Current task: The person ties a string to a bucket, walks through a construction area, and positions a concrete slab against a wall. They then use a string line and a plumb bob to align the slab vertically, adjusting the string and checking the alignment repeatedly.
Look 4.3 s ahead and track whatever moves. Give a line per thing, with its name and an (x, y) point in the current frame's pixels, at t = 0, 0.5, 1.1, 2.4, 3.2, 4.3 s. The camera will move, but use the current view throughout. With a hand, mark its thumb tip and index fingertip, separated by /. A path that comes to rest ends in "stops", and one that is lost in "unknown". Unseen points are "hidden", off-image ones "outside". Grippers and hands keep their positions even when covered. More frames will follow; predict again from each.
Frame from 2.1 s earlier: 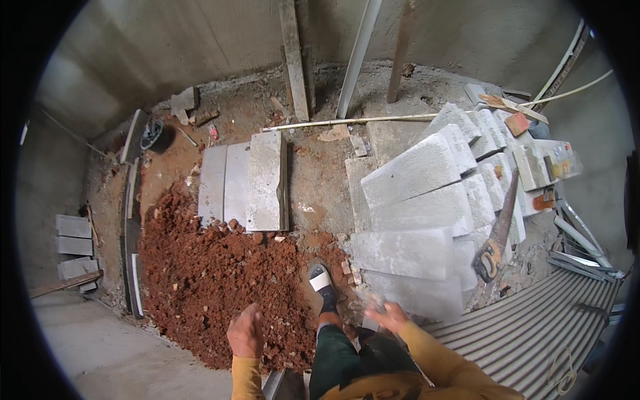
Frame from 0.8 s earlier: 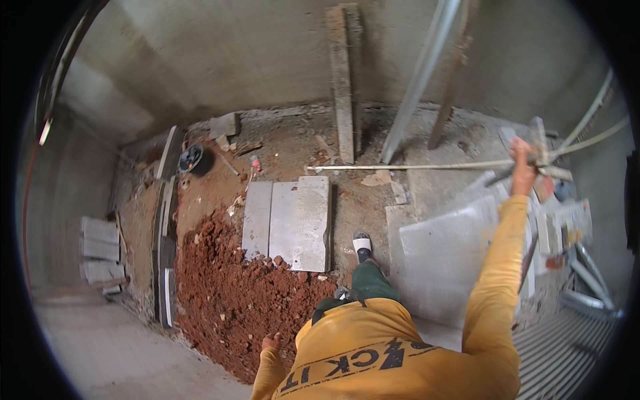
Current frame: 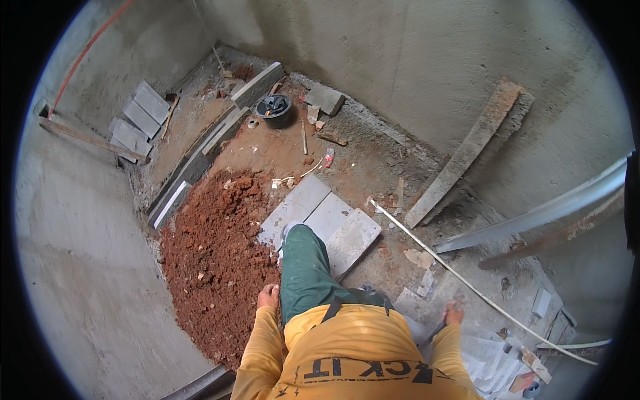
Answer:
metal-handled hammer: (439, 327) (410, 275) (327, 155) (266, 117) (245, 87) (191, 105)
left hand: (276, 286)/(275, 286) (264, 256)/(266, 260) (223, 259)/(225, 266) (168, 171)/(169, 175) (184, 126)/(182, 130) (190, 84)/(190, 86)
right hand: (448, 303)/(450, 302) (410, 286)/(415, 286) (329, 170)/(341, 171) (263, 132)/(273, 134) (242, 97)/(247, 100) (188, 108)/(187, 113)

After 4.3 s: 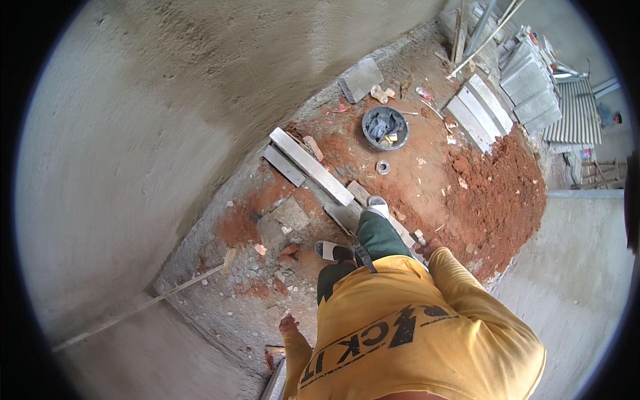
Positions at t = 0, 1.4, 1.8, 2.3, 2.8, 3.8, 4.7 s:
metal-handled hammer: (421, 240) (347, 132) (346, 127) stops
thin string line: hidden (190, 98) (190, 98) (190, 98) (274, 85) (282, 97) (272, 106)
left hand: (287, 314)/(288, 314) (289, 232)/(286, 237) (289, 211)/(285, 212) (305, 189)/(301, 188) (304, 190)/(300, 188) (302, 189)/(299, 188) (290, 198)/(289, 198)
right hand: (415, 253)/(421, 252) (350, 138)/(355, 137) (348, 130)/(352, 127) (288, 118)/(289, 116) (276, 120)/(279, 117) (283, 122)/(285, 121) (336, 133)/(336, 128)

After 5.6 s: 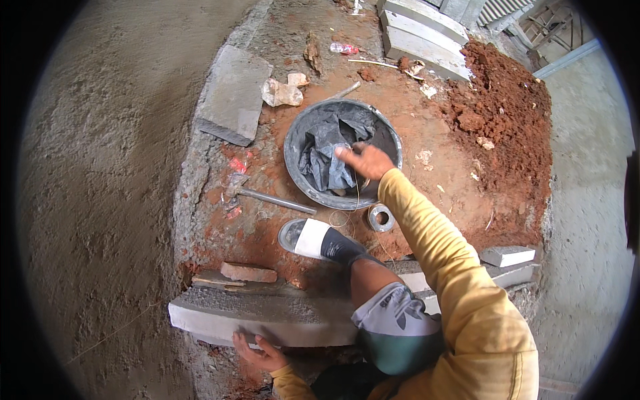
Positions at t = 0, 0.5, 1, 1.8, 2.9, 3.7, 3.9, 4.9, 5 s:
dark gray plastic bag: (332, 148) (340, 152) (369, 116) (391, 139) stops
metal plumb bob: hidden hidden hidden hidden (300, 116) (222, 187) (141, 213) (182, 366) (192, 350)
left hand: (257, 338)/(241, 334) (275, 317)/(257, 312) (276, 316)/(258, 313) (285, 315)/(268, 311) (273, 308)/(257, 303) (211, 188)/(205, 176) (136, 238)/(141, 203) (181, 350)/(177, 340) (191, 333)/(188, 321)
right hand: (337, 157)/(359, 145) (367, 132)/(367, 128) (402, 93)/(399, 91) (314, 154)/(318, 150) (304, 106)/(302, 107) (276, 141)/(278, 140) (238, 103)/(239, 99) (135, 396)/(131, 382) (149, 380)/(147, 369)

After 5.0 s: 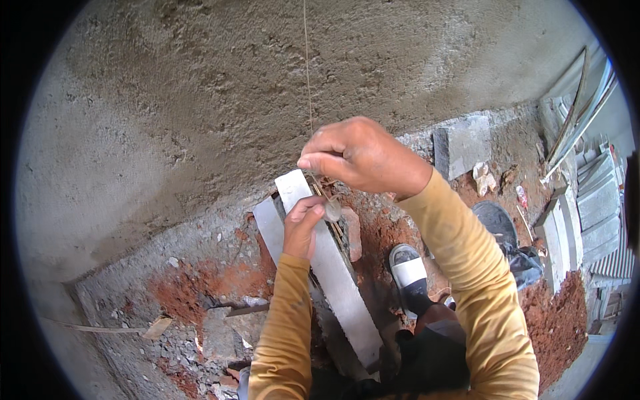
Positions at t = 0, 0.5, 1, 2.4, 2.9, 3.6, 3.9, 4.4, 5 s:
metal plumb bob: (331, 210) (331, 212) (330, 217) (312, 210) (307, 209) (303, 212) (300, 216) (312, 212) (333, 201)
left hand: (318, 203)/(322, 195) (327, 206)/(332, 201) (327, 206)/(329, 205) (305, 188)/(310, 188) (303, 186)/(306, 188) (300, 192)/(302, 194) (294, 199)/(296, 203) (303, 197)/(305, 200) (321, 188)/(326, 188)
right hand: (306, 161)/(308, 157) (339, 148)/(337, 149) (345, 158)/(346, 160) (325, 189)/(316, 179) (323, 187)/(316, 177) (328, 182)/(324, 184) (331, 182)/(328, 183) (330, 158)/(330, 161) (331, 142)/(330, 145)

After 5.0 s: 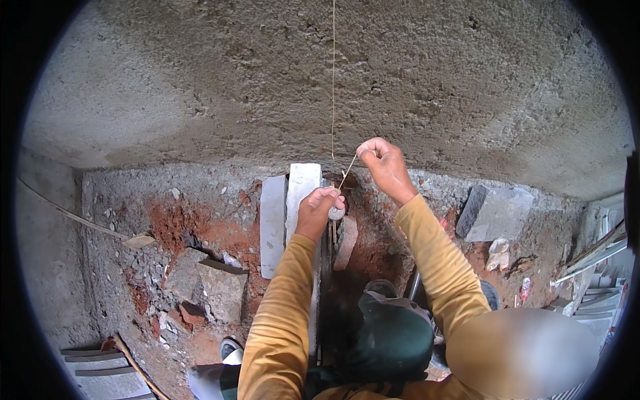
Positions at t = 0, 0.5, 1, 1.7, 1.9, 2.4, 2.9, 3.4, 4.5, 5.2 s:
metal plumb bob: (336, 211) (334, 210) (337, 211) (334, 213) (328, 211) (322, 205) (324, 203) (327, 202) (332, 206) (335, 208)
thin string line: (333, 80) (333, 80) (333, 80) (333, 80) (333, 80) (325, 92) (312, 100) (309, 98) (334, 98) (339, 99)
left hand: (332, 192)/(337, 194) (330, 187)/(334, 188) (335, 183)/(338, 182) (335, 197)/(338, 200) (329, 194)/(332, 196) (324, 182)/(326, 185) (329, 181)/(332, 184) (335, 183)/(335, 185) (335, 186)/(335, 185) (332, 181)/(337, 182)
right hand: (361, 152)/(359, 155) (350, 186)/(342, 171) (341, 190)/(342, 189) (347, 188)/(346, 188) (343, 172)/(348, 168) (337, 171)/(338, 169) (342, 178)/(342, 175) (346, 184)/(342, 180) (344, 183)/(340, 185) (345, 189)/(348, 182)

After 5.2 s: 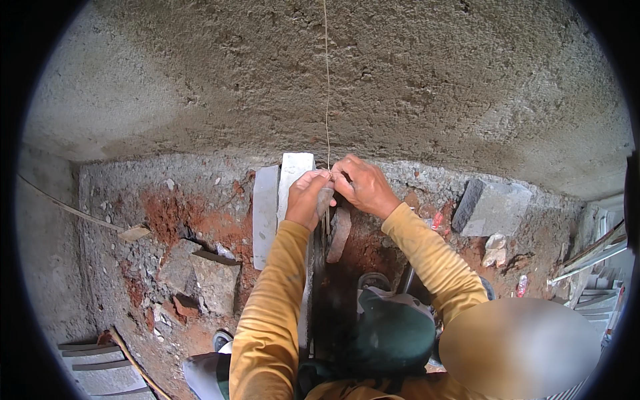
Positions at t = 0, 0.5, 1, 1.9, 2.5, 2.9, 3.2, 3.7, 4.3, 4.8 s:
metal plumb bob: (325, 197) (330, 191) (333, 189) (328, 179) (329, 168) (328, 165) (328, 158) stops
light gray concrete slab: (293, 180) (293, 180) (293, 180) (293, 180) (293, 180) (293, 180) (293, 180) (286, 233) (287, 272) (287, 267)
thin string line: (328, 85) (310, 86) (345, 88) (351, 88) (349, 83) (341, 81) stops
left hand: (324, 171)/(329, 172) (326, 167)/(329, 168) (329, 177)/(333, 173) (331, 178)/(329, 173) (334, 170)/(328, 163) (333, 171)/(323, 160) (321, 181)/(308, 168) (315, 256)/(280, 227) (276, 249)/(254, 218) (277, 250)/(256, 218)
right hand: (337, 178)/(340, 172) (341, 179)/(343, 176) (339, 181)/(340, 178) (338, 177)/(336, 171) (350, 176)/(348, 166) (352, 186)/(351, 176) (336, 208)/(337, 196) (313, 223)/(316, 207) (362, 244)/(369, 235) (422, 238)/(425, 240)

